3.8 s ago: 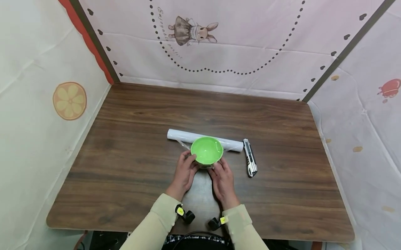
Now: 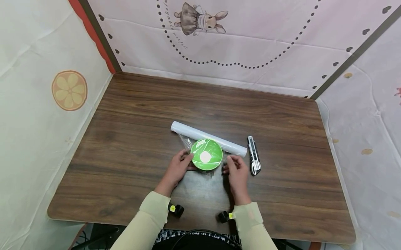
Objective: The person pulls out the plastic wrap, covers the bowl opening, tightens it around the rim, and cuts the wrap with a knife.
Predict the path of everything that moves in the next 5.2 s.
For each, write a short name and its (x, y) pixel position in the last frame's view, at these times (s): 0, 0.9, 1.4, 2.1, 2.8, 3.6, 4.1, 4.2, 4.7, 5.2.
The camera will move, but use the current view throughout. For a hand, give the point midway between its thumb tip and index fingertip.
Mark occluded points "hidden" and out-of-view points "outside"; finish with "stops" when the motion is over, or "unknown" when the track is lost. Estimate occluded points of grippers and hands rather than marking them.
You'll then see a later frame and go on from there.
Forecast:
green bowl: (207, 155) (206, 156) (205, 155) (203, 144) (201, 135) (203, 132) stops
roll of plastic wrap: (209, 138) (207, 138) (206, 137) (215, 130) (221, 131) (224, 134) (226, 135) (225, 135) (224, 134) (227, 133)
left hand: (185, 151) (188, 158) (187, 155) (184, 141) (182, 128) (184, 123) stops
right hand: (219, 155) (211, 139) (212, 139) (219, 136) (219, 138) (219, 138) (220, 139) (220, 139) (216, 131) (220, 132)

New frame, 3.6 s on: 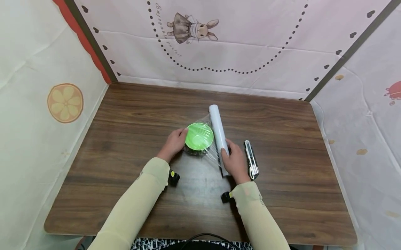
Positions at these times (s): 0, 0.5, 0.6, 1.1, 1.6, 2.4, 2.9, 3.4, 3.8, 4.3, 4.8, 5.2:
right hand: (216, 143) (216, 144) (216, 143) (212, 136) (216, 137) (217, 135) (217, 136) (217, 136) (217, 135) (218, 135) (219, 135) (230, 138)

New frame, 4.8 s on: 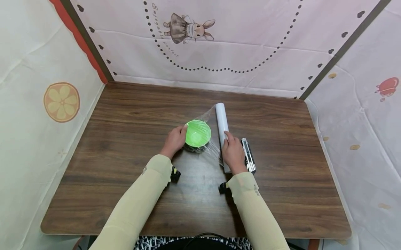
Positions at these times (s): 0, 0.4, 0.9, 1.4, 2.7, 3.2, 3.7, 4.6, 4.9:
black and silver utility knife: (248, 156) (248, 156) (247, 155) (247, 155) (254, 149) (252, 149) stops
right hand: (217, 135) (228, 137) (240, 149) (239, 153) (243, 144) stops

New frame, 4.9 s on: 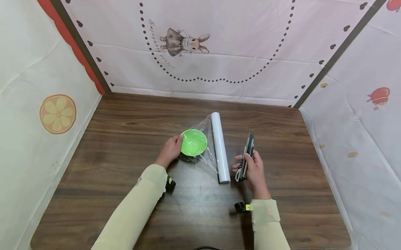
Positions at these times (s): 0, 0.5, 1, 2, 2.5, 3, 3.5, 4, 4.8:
black and silver utility knife: (246, 158) (242, 160) (243, 157) (241, 154) (237, 149) (232, 138) (227, 135) (227, 131) (224, 129)
left hand: (175, 135) (175, 135) (176, 136) (176, 137) (176, 138) (176, 138) (176, 137) (178, 128) (190, 121)
right hand: (237, 151) (233, 149) (234, 148) (232, 146) (228, 140) (222, 130) (217, 126) (217, 123) (214, 120)

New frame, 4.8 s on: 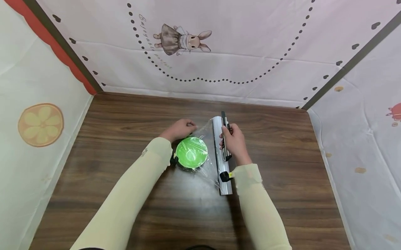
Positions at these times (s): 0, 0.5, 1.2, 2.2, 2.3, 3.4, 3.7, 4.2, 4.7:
green bowl: (192, 153) (192, 153) (192, 153) (192, 153) (192, 153) (192, 153) (192, 153) (192, 153) (198, 148)
black and silver utility knife: (226, 137) (222, 135) (216, 130) (214, 125) (213, 124) (211, 126) (211, 125) (210, 127) (209, 130)
left hand: (189, 126) (198, 122) (201, 125) (199, 123) (200, 124) (197, 123) (198, 123) (198, 119) (198, 118)
right hand: (215, 127) (210, 126) (206, 127) (207, 125) (207, 126) (207, 131) (206, 132) (206, 132) (204, 137)

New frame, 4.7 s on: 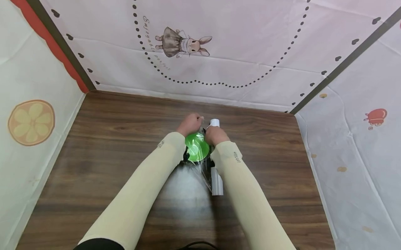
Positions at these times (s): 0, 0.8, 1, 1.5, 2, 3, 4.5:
black and silver utility knife: (206, 131) (210, 129) (211, 129) (210, 131) (209, 133) (209, 136) (213, 146)
left hand: (195, 120) (198, 127) (201, 134) (197, 132) (197, 131) (198, 130) (199, 128)
right hand: (201, 138) (207, 135) (207, 135) (207, 137) (206, 137) (206, 139) (209, 150)

